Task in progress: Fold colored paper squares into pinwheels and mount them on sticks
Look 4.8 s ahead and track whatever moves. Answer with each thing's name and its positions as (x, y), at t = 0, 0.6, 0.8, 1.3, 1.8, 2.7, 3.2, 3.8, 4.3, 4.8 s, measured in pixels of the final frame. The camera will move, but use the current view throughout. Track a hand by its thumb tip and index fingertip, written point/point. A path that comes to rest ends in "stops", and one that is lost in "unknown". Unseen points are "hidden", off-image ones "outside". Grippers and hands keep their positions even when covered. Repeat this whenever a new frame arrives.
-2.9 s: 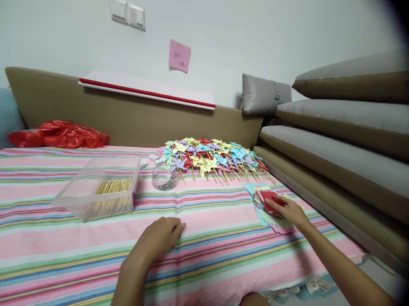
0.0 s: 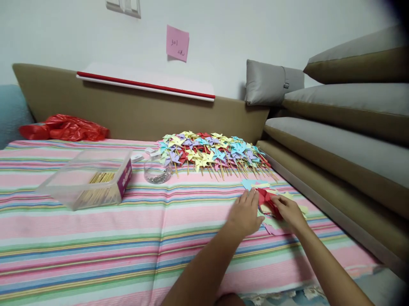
red paper pinwheel square: (267, 200) (277, 197) (295, 190) (262, 177) (176, 190) (178, 192) (171, 197) (182, 188) (182, 191) (182, 191)
left hand: (266, 219)/(258, 194) (267, 215)/(263, 200) (272, 217)/(267, 202) (220, 176)/(224, 171) (174, 188)/(172, 185) (180, 194)/(174, 189) (170, 194)/(165, 186) (180, 196)/(182, 194) (183, 199)/(187, 202) (184, 199)/(188, 209)
right hand: (272, 197)/(269, 200) (283, 194)/(278, 195) (304, 191)/(301, 192) (273, 174)/(270, 167) (197, 181)/(183, 184) (189, 198)/(189, 200) (182, 210)/(177, 207) (186, 201)/(188, 201) (188, 200)/(189, 201) (190, 198)/(191, 201)

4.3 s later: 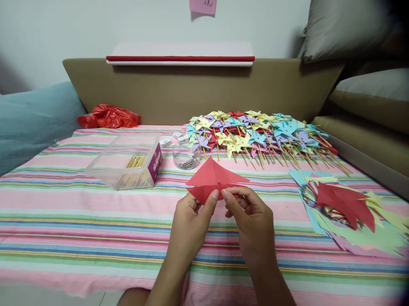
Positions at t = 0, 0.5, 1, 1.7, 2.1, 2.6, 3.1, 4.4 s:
red paper pinwheel square: (215, 180) (216, 181) (217, 180) (219, 185) (222, 198) (232, 181) (232, 182) (206, 179)
left hand: (219, 191)/(222, 194) (220, 191)/(224, 203) (220, 192)/(225, 207) (221, 197)/(219, 214) (224, 205)/(218, 221) (231, 197)/(228, 193) (228, 196)/(225, 196) (203, 183)/(202, 187)
right hand: (224, 192)/(225, 193) (227, 190)/(227, 193) (225, 191)/(225, 194) (225, 193)/(240, 176) (222, 205)/(218, 197) (234, 187)/(231, 183) (236, 186)/(232, 183) (223, 204)/(230, 181)

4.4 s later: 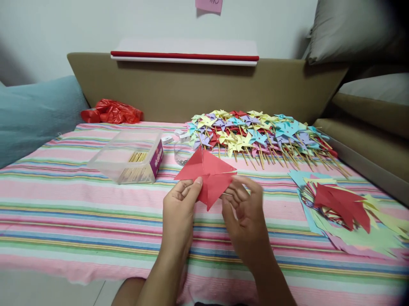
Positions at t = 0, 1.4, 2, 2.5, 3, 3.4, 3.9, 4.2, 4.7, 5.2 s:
red paper pinwheel square: (206, 175) (221, 180) (219, 179) (227, 195) (236, 186) (233, 187) (232, 186) (232, 185) (230, 183) (208, 182)
left hand: (204, 178)/(202, 182) (221, 188)/(214, 197) (219, 187)/(212, 198) (222, 196)/(211, 208) (227, 197)/(225, 192) (227, 195)/(225, 189) (226, 195)/(226, 193) (232, 198)/(227, 191) (228, 187)/(222, 190) (202, 179)/(201, 179)
right hand: (222, 199)/(230, 177) (225, 189)/(226, 192) (223, 187)/(227, 190) (235, 198)/(238, 175) (240, 184)/(236, 177) (233, 186)/(231, 176) (235, 185)/(232, 181) (233, 185)/(233, 184) (231, 186)/(235, 179) (228, 198)/(236, 172)

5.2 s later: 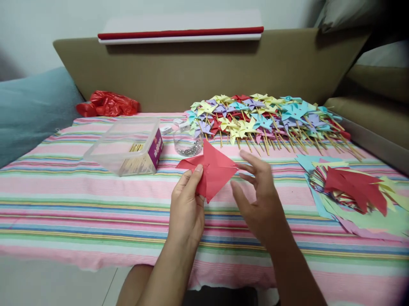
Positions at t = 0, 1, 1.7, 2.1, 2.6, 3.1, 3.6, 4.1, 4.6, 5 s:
red paper pinwheel square: (209, 169) (222, 170) (224, 169) (233, 181) (237, 169) (207, 169) (212, 170) (223, 173) (225, 174) (221, 172)
left hand: (202, 166)/(201, 166) (220, 171)/(217, 180) (222, 173)/(219, 182) (233, 182)/(221, 195) (239, 179)/(235, 173) (204, 164)/(206, 175) (212, 169)/(212, 169) (225, 174)/(226, 179) (226, 174)/(226, 183) (222, 172)/(221, 179)
right hand: (231, 184)/(238, 156) (227, 177)/(228, 182) (227, 176)/(231, 176) (231, 184)/(228, 181) (241, 170)/(236, 171) (237, 177)/(254, 155) (228, 179)/(225, 179) (228, 177)/(231, 176) stops

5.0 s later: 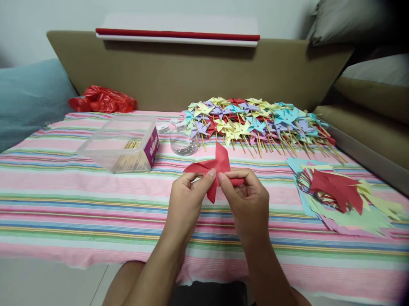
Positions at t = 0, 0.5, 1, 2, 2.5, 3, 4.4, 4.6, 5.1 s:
red paper pinwheel square: (216, 171) (123, 142) (113, 142) (93, 142) (102, 138) hidden (216, 168) (216, 169) (221, 169)
small metal pin: hidden hidden hidden hidden (213, 148) (235, 174) (217, 176) stops
left hand: (216, 170)/(216, 177) (122, 142)/(126, 152) unknown
right hand: (222, 174)/(227, 176) (214, 160)/(214, 163) (180, 142)/(182, 140) (183, 146)/(185, 142) (210, 146)/(211, 149) (240, 180)/(236, 170) (219, 178)/(218, 177) (219, 179)/(219, 178) (223, 177)/(222, 177)

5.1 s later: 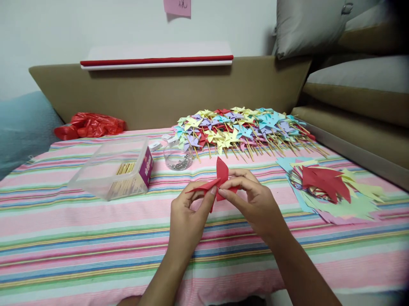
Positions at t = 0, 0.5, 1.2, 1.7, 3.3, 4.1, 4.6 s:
red paper pinwheel square: (218, 182) (219, 182) (221, 188) (223, 186) (224, 187) (224, 184) (227, 182)
right hand: (221, 190)/(220, 190) (221, 189)/(229, 175) (221, 190)/(219, 187) (223, 186)/(223, 185) (225, 189)/(222, 185) (227, 183)/(220, 180) (230, 181)/(225, 178)

